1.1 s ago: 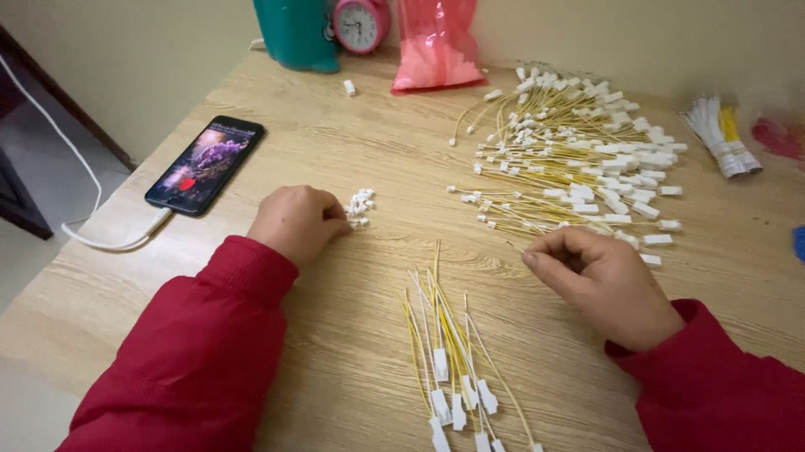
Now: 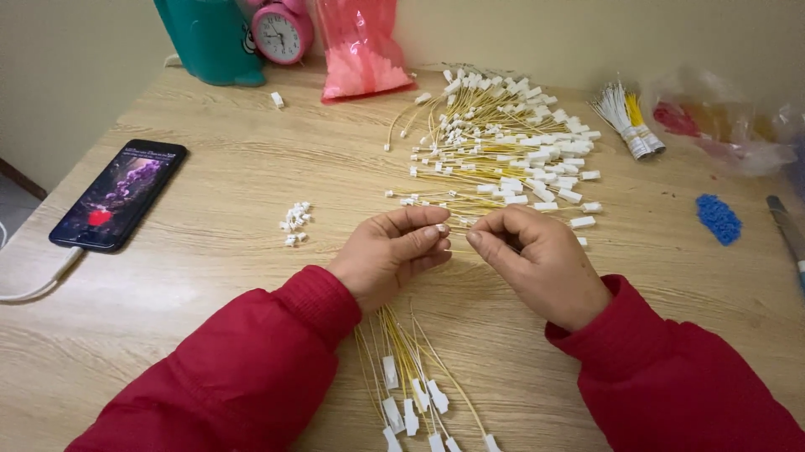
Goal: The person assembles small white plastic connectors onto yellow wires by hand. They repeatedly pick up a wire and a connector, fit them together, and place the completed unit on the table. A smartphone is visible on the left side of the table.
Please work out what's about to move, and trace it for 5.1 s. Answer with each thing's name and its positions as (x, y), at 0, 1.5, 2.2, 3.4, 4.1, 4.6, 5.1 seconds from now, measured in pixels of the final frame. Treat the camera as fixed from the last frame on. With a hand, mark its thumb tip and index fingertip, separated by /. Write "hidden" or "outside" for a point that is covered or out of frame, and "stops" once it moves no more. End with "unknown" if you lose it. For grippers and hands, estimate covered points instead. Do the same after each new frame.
yellow and white wire pair with white plug: (470, 232) (470, 236) (470, 237) (464, 250) (467, 233) stops

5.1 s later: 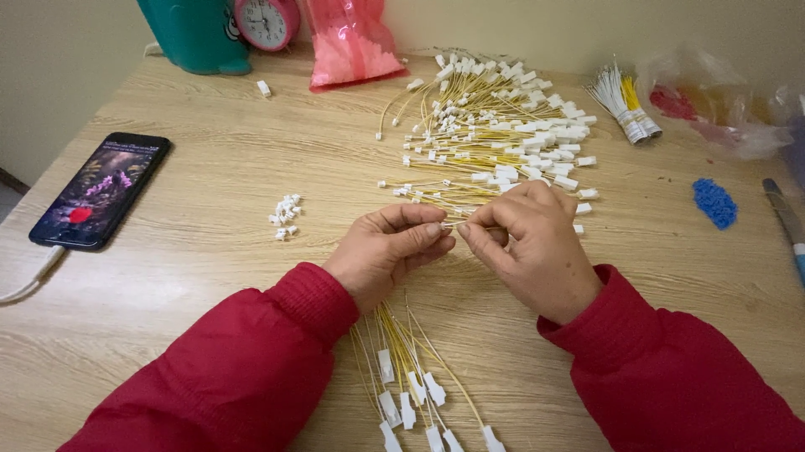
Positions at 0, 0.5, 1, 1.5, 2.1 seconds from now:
small white plastic connector: (445, 226) (447, 229) (449, 229) (420, 217) (420, 217)
yellow and white wire pair with white plug: (454, 378) (454, 378) (454, 378) (454, 378) (495, 303)
left hand: (440, 228)/(441, 215) (440, 229)/(441, 218) (441, 231)/(444, 219) (406, 204)/(408, 164) (464, 357)/(461, 281)
right hand: (466, 226)/(470, 234) (459, 228)/(462, 239) (458, 225)/(455, 233) (462, 340)/(468, 326) (504, 312)/(509, 311)

